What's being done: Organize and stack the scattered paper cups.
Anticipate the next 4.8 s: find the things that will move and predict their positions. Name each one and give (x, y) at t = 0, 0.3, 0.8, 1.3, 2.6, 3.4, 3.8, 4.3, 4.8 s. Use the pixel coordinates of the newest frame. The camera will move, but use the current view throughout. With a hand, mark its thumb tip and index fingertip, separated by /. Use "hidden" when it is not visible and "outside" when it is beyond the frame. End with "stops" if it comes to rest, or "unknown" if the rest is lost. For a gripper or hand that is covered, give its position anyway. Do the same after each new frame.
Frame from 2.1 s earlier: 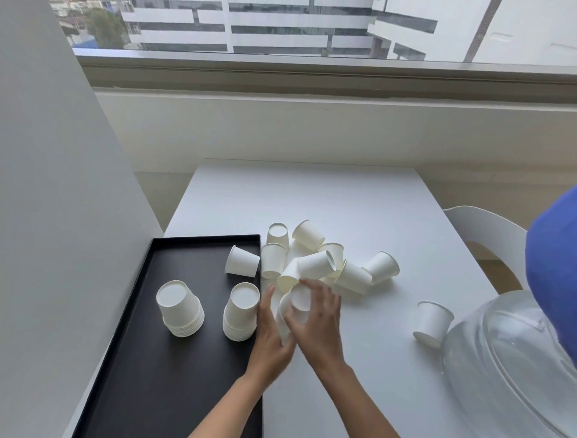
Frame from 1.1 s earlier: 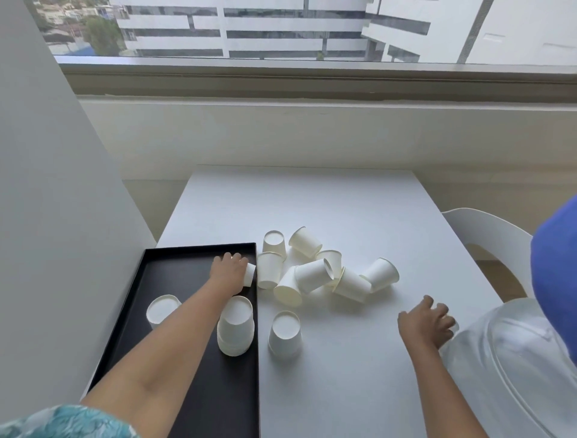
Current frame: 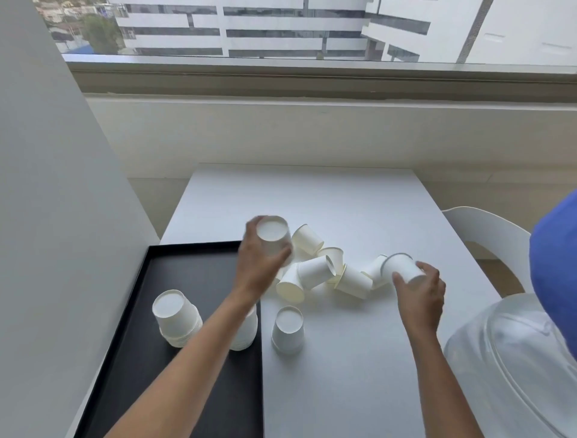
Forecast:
white paper cup: (274, 238) (294, 297) (290, 323) hidden hidden hidden hidden hidden hidden
white paper cup: (402, 271) (348, 262) (302, 296) (293, 327) hidden hidden hidden hidden hidden
white paper cup: (291, 284) (291, 284) (291, 284) (291, 284) (291, 284) (303, 279) (298, 262) (298, 269) (299, 306)
white paper cup: (316, 272) (316, 272) (316, 272) (316, 272) (311, 273) (318, 259) (333, 233) (344, 240) (312, 271)
left hand: (290, 244)/(271, 218) (307, 305)/(295, 272) (309, 328)/(292, 292) (307, 347)/(282, 314) (287, 266)/(287, 256) (305, 295)/(292, 272) (301, 277)/(291, 250) (311, 281)/(295, 252) (313, 319)/(295, 290)
right hand: (396, 276)/(419, 266) (342, 260)/(359, 238) (297, 287)/(303, 252) (294, 328)/(285, 301) (332, 281)/(317, 254) (329, 268)/(325, 242) (332, 247)/(344, 227) (348, 233)/(366, 219) (308, 269)/(322, 242)

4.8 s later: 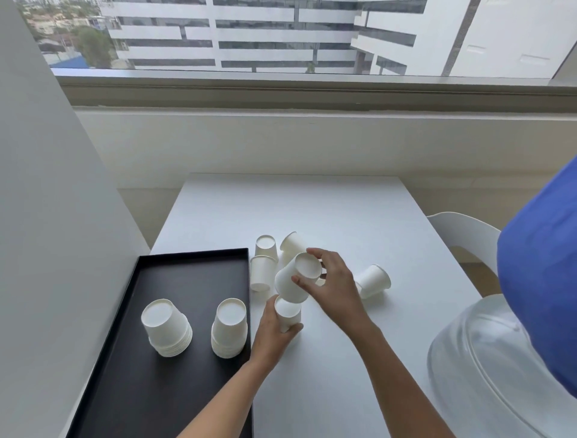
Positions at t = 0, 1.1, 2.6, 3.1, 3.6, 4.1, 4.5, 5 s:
white paper cup: (262, 273) (263, 269) (281, 254) (288, 267) (295, 297) hidden hidden hidden
white paper cup: (372, 281) (371, 277) (377, 248) (349, 239) (316, 256) (294, 309) hidden hidden
left hand: (302, 325)/(283, 297) (272, 265)/(272, 251) (286, 261)/(272, 241) (291, 269)/(275, 250) (305, 306)/(287, 261) (305, 337)/(274, 288) (265, 316)/(281, 281) (289, 251)/(309, 240)
right hand: (294, 276)/(308, 249) (358, 271)/(370, 268) (371, 251)/(390, 252) (350, 240)/(365, 231) (313, 263)/(321, 224) (290, 315)/(288, 280) (335, 287)/(337, 265) (337, 313)/(340, 282)

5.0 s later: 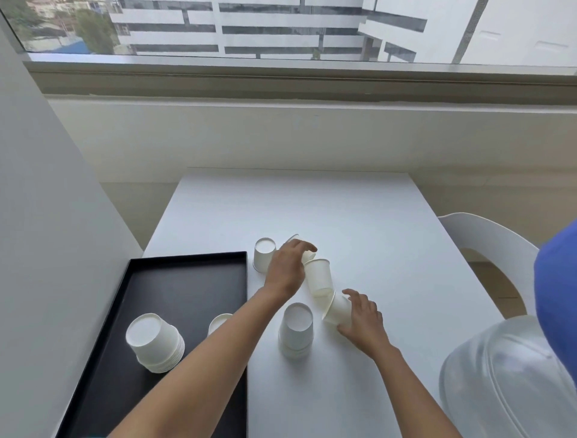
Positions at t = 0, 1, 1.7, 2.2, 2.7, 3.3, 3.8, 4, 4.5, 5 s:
white paper cup: (318, 277) (318, 289) (304, 296) (314, 304) (314, 304) (314, 304) (314, 304) (314, 304) hidden hidden
white paper cup: (338, 309) (351, 254) (307, 283) (312, 291) (312, 291) (312, 291) hidden hidden hidden hidden
white paper cup: (264, 255) (264, 255) (264, 255) (269, 245) (268, 249) (299, 240) (308, 271) (314, 279) hidden hidden
white paper cup: (302, 247) (302, 247) (302, 247) (302, 247) (294, 250) (334, 220) (330, 241) (328, 248) (321, 286) (317, 300)
left hand: (291, 259)/(313, 246) (307, 283)/(323, 269) (306, 305)/(306, 274) (273, 248)/(267, 229) (274, 250)/(260, 237) (305, 248)/(295, 219) (319, 278)/(308, 247) (323, 286)/(316, 249) (309, 298)/(308, 271) (302, 284)/(306, 272)
right hand: (341, 325)/(345, 291) (347, 270)/(360, 247) (306, 292)/(306, 270) (304, 247)/(315, 234) (295, 261)/(308, 243) (331, 230)/(349, 216) (328, 240)/(340, 218) (325, 243)/(336, 222) (319, 284)/(321, 260) (304, 318)/(317, 290)

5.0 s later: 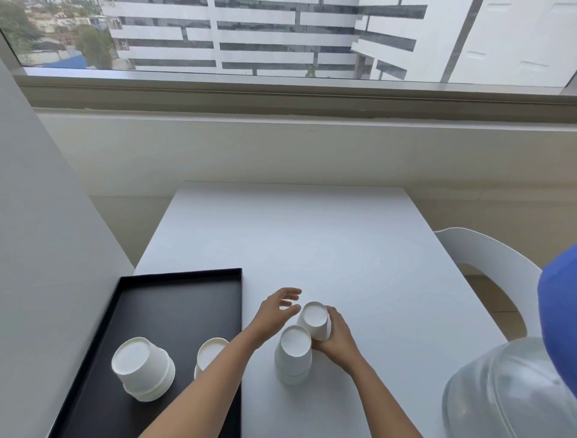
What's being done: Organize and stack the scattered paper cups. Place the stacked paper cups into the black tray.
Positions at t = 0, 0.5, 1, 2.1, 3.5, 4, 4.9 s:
stack of white paper cups: (143, 369) (143, 369) (143, 369) (143, 369) (151, 350) (138, 299) (122, 283)
stack of white paper cups: (210, 357) (210, 357) (210, 357) (210, 357) (192, 371) (206, 334) (201, 309)
white paper cup: (315, 321) (339, 303) (298, 345) hidden hidden hidden hidden
left hand: (299, 305)/(302, 292) (283, 303)/(292, 294) (267, 311)/(281, 305) (214, 326)/(215, 313) (173, 362)/(141, 342) (159, 309)/(127, 292) (151, 286)/(97, 276)
right hand: (301, 340)/(314, 310) (318, 315)/(338, 291) (284, 369)/(298, 333) (228, 386)/(246, 346) (181, 394)/(206, 351) (187, 354)/(223, 322) (182, 329)/(217, 301)

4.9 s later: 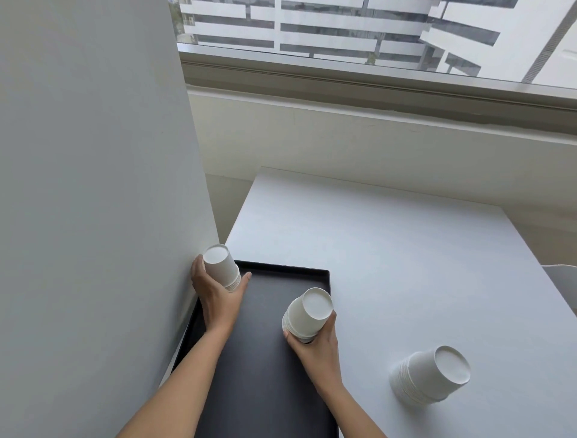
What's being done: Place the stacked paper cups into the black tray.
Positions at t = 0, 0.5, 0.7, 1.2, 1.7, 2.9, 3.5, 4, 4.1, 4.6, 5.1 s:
stack of white paper cups: (307, 314) (293, 287) (291, 284) (262, 265) (260, 264) (258, 269) stops
stack of white paper cups: (429, 377) (429, 377) (429, 377) (429, 377) (429, 377) (433, 380) (419, 372) (415, 356) (407, 342) (303, 306) (234, 297)
left hand: (249, 276)/(202, 257) (314, 308)/(289, 271) (310, 300)/(291, 270) (278, 275)/(255, 253) (274, 274)/(244, 255) (368, 375)/(362, 340) (402, 403)/(419, 359) (416, 400)/(414, 340) (418, 383)/(400, 327) (333, 332)/(295, 303) (258, 315)/(225, 294)
right hand: (282, 328)/(315, 306) (282, 304)/(296, 279) (279, 304)/(293, 277) (296, 310)/(312, 278) (306, 312)/(322, 284) (415, 370)/(458, 337) (403, 400)/(430, 360) (396, 384)/(422, 346) (384, 370)/(414, 332) (314, 349)/(322, 303) (322, 332)/(326, 308)

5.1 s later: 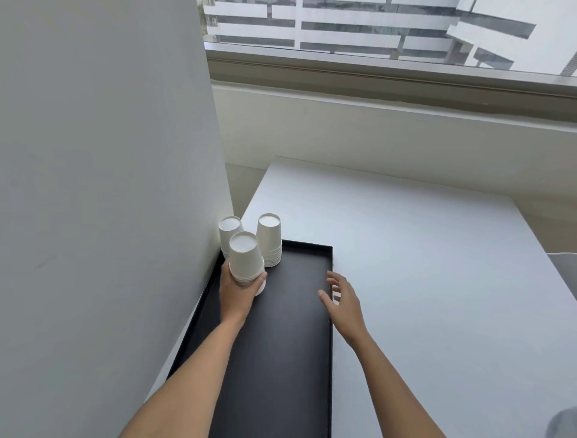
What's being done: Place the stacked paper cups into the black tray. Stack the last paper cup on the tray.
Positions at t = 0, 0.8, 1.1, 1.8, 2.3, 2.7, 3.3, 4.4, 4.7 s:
stack of white paper cups: (247, 262) (226, 261) (227, 255) stops
left hand: (266, 275)/(239, 257) (252, 276)/(219, 259) (256, 303)/(217, 292) (305, 376)/(292, 349) outside/(307, 403) outside outside outside outside
right hand: (321, 292)/(326, 273) (353, 318)/(358, 303) (355, 336)/(360, 317) (382, 401)/(389, 370) outside outside outside outside outside

